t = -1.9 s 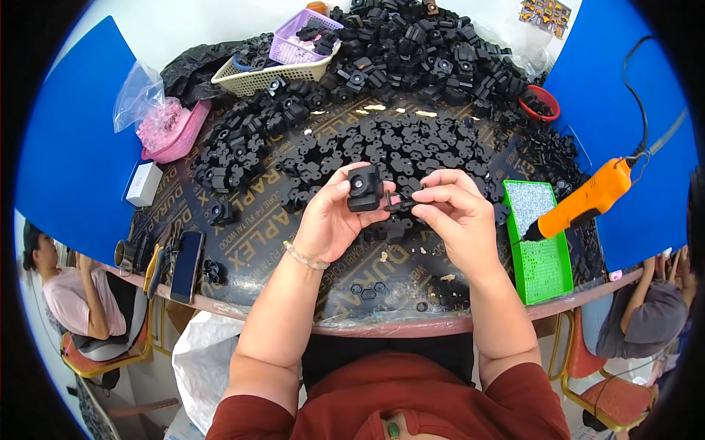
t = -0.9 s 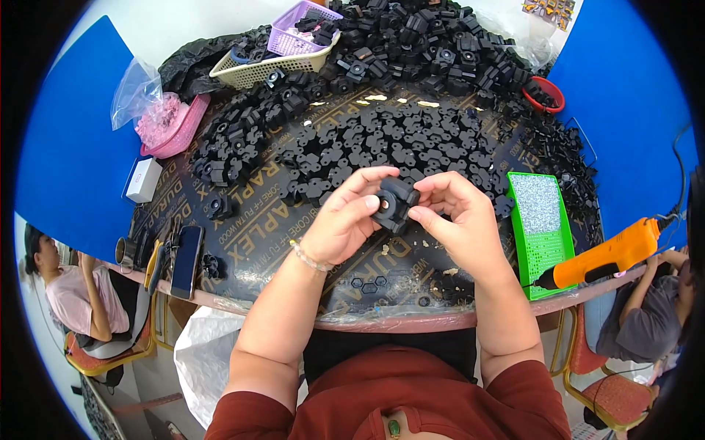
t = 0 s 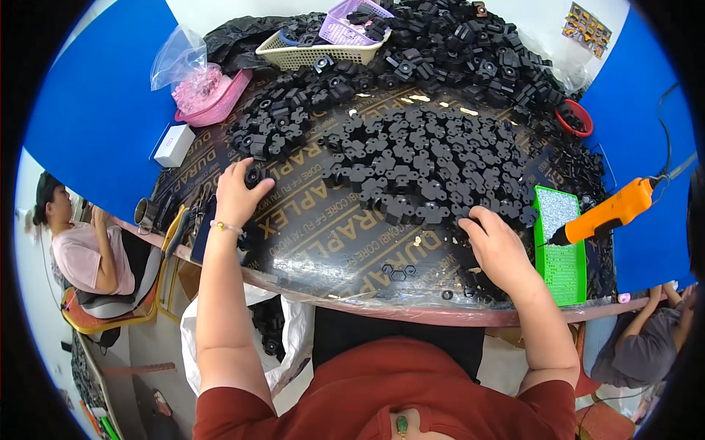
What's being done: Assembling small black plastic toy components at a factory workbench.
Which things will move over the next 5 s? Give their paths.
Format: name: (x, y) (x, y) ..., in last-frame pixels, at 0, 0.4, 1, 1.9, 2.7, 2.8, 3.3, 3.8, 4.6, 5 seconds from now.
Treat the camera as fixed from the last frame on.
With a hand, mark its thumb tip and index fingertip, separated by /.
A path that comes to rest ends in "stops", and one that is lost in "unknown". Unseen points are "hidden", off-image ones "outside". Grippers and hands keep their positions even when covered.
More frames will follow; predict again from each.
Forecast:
black plastic toy body: (254, 174) (312, 161) (405, 161) (420, 177) (379, 148) (321, 141) (322, 162) hidden hidden hidden
black hexagon-link insert: hidden hidden (472, 181) (434, 183) hidden hidden hidden hidden hidden hidden
left hand: (262, 182)/(249, 162) (308, 165)/(306, 153) (391, 153)/(402, 137) (397, 179)/(422, 160) (388, 175)/(383, 138) (320, 162)/(329, 127) (302, 171)/(326, 148) (308, 147)/(289, 123) (291, 188)/(283, 160) (288, 191)/(280, 163)
right hand: (474, 241)/(465, 223) (467, 266)/(472, 252) (470, 194)/(475, 181) (452, 193)/(453, 184) (458, 194)/(456, 175) (474, 185)/(472, 169) (471, 190)/(469, 174) (492, 177)/(491, 163) (537, 147)/(572, 147) (554, 152)/(571, 148)

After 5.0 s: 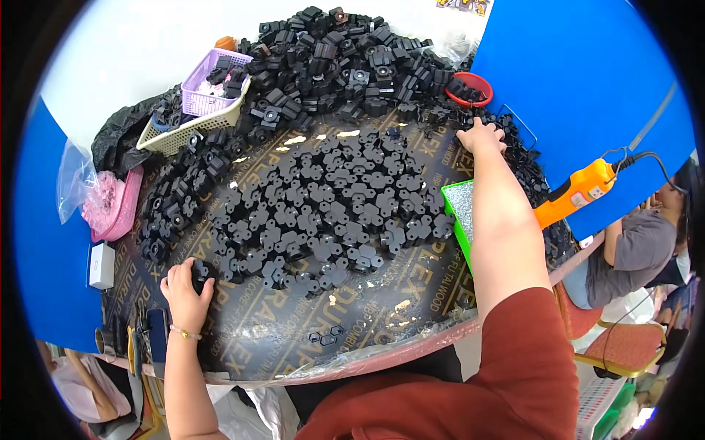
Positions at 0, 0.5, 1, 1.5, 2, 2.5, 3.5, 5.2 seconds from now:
black plastic toy body: (202, 273) (189, 263) (200, 253) (216, 240) (236, 254) (267, 274) hidden hidden
black plastic toy body: hidden hidden (182, 254) (193, 208) (223, 221) (267, 228) (282, 242) (293, 245)
handful of small black inserts: hidden hidden hidden (448, 126) (429, 298) (410, 295) stops
black hexagon-link insert: hidden hidden hidden hidden hidden (396, 247) (325, 233) (316, 250)
left hand: (208, 284)/(190, 261) (195, 273)/(181, 249) (188, 262)/(172, 244) (168, 220)/(194, 207) (196, 225)/(225, 213) (238, 229)/(267, 212) (287, 263)/(278, 217) (300, 267)/(285, 228)
right hand: (459, 135)/(476, 121) (452, 138)/(470, 123) (456, 143)/(463, 130) (445, 132)/(444, 118) (425, 299)/(407, 279) (398, 256)/(384, 237) (323, 246)/(320, 206) (330, 238)/(319, 226)

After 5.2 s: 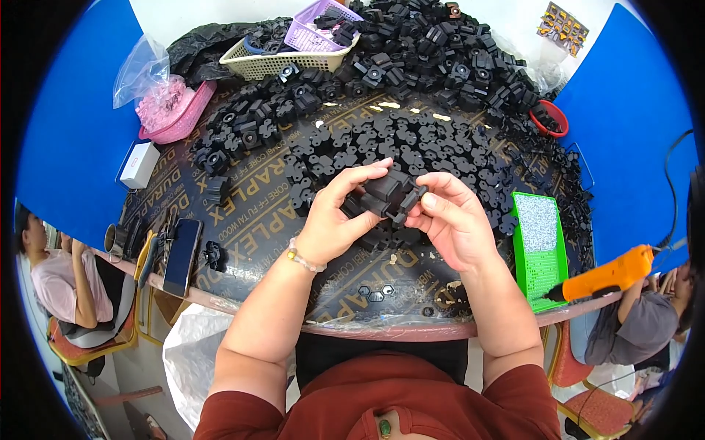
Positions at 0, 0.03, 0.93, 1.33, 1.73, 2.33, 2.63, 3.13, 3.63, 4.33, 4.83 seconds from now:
black plastic toy body: hidden hidden (319, 174) (323, 165) (354, 174) (384, 194) (378, 197) (385, 207) (380, 189) hidden hidden
black plastic toy body: (386, 191) (387, 193) (362, 225) hidden hidden hidden hidden hidden hidden hidden hidden
black hexagon-link insert: hidden hidden hidden hidden (460, 262) (409, 202) (397, 203) (401, 208) hidden hidden hidden
black plastic toy body: (217, 189) (217, 189) (217, 189) (217, 189) (217, 189) (217, 189) (217, 189) (217, 189) (217, 189) (224, 168) (306, 137)
left hand: (382, 215)/(385, 172) (383, 216)/(387, 173) (283, 151)/(316, 140) (290, 146)/(325, 145) (335, 162)/(352, 148) (387, 218)/(381, 173) (384, 217)/(382, 176) (393, 227)/(391, 187) (379, 196)/(386, 180) (235, 172)/(223, 157) (314, 154)/(300, 111)
right hand: (428, 195)/(420, 181) (428, 196)/(420, 181) (356, 261)/(350, 249) (467, 241)/(467, 237) (461, 266)/(461, 258) (436, 197)/(432, 185) (421, 196)/(418, 187) (417, 204)/(416, 187) (400, 235)/(388, 213) (503, 251)/(505, 244) (464, 255)/(473, 249)

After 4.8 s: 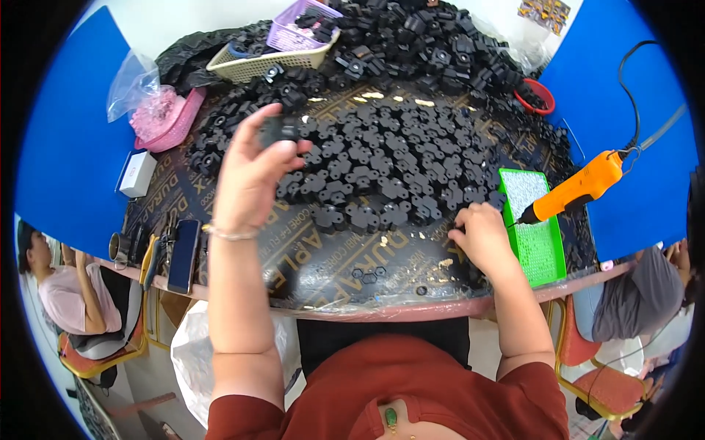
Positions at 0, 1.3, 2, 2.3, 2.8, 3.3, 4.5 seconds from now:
black plastic toy body: (282, 132) (370, 179) (363, 177) (290, 158) (284, 199) hidden hidden
black plastic toy body: hidden hidden hidden hidden hidden (201, 155) (384, 181)
left hand: (292, 147)/(278, 109) (370, 195)/(374, 165) (363, 187)/(365, 156) (289, 159)/(282, 140) (300, 199)/(273, 200) (208, 177)/(207, 157) (380, 192)/(381, 164)
right hand: (453, 235)/(461, 228) (394, 202)/(400, 186) (393, 216)/(395, 186) (445, 206)/(448, 167) (463, 227)/(462, 206) (482, 232)/(483, 226) (406, 190)/(413, 175)

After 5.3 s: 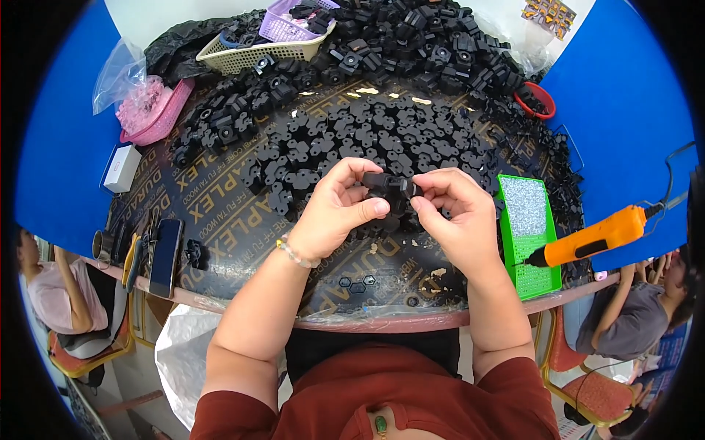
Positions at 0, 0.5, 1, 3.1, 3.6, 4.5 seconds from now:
black plastic toy body: (382, 189) (390, 195) (240, 222) hidden hidden hidden
left hand: (387, 207)/(379, 172) (382, 205)/(390, 165) (246, 236)/(242, 210) (391, 217)/(394, 177) (383, 206)/(384, 164) (240, 162)/(228, 138)
right hand: (415, 203)/(415, 181) (406, 214)/(414, 193) (468, 240)/(475, 201) (428, 206)/(417, 182) (415, 224)/(415, 190) (480, 236)/(481, 212)

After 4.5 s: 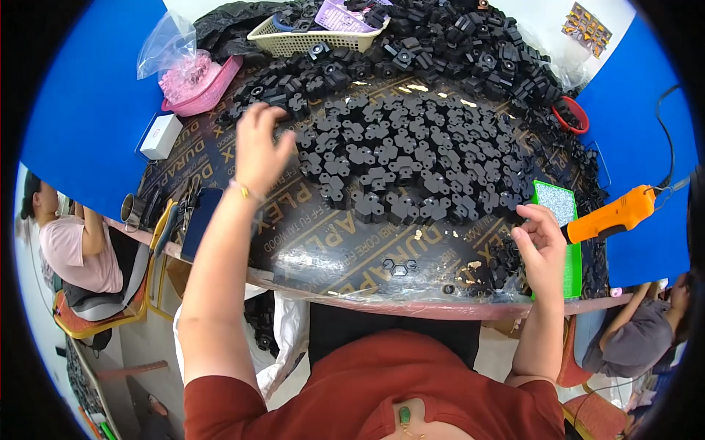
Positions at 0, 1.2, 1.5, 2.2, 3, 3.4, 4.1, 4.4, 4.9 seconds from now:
black plastic toy body: hidden (420, 161) (428, 167) (437, 180) (398, 155) (299, 204) hidden hidden hidden
black hexagon-link insert: hidden (502, 198) (462, 168) (460, 182) hidden hidden hidden hidden hidden
black plastic toy body: hidden hidden hidden hidden hidden hidden (278, 103) (263, 96) (444, 167)
black hexagon-link insert: (400, 267) (400, 267) (400, 267) (400, 267) (400, 267) (400, 267) (395, 270) (421, 242) (477, 174)
left hand: (291, 139)/(282, 115) (409, 150)/(419, 138) (426, 175)/(425, 150) (442, 195)/(432, 164) (402, 179)/(399, 136) (301, 218)/(305, 193) (289, 112)/(272, 95) (283, 101)/(269, 85) (430, 162)/(439, 141)
right hand: (515, 232)/(518, 210) (495, 214)/(501, 190) (466, 185)/(472, 161) (458, 195)/(463, 169) (475, 204)/(482, 167) (509, 235)/(511, 214) (405, 281)/(402, 273) (447, 255)/(439, 241) (478, 180)/(476, 163)

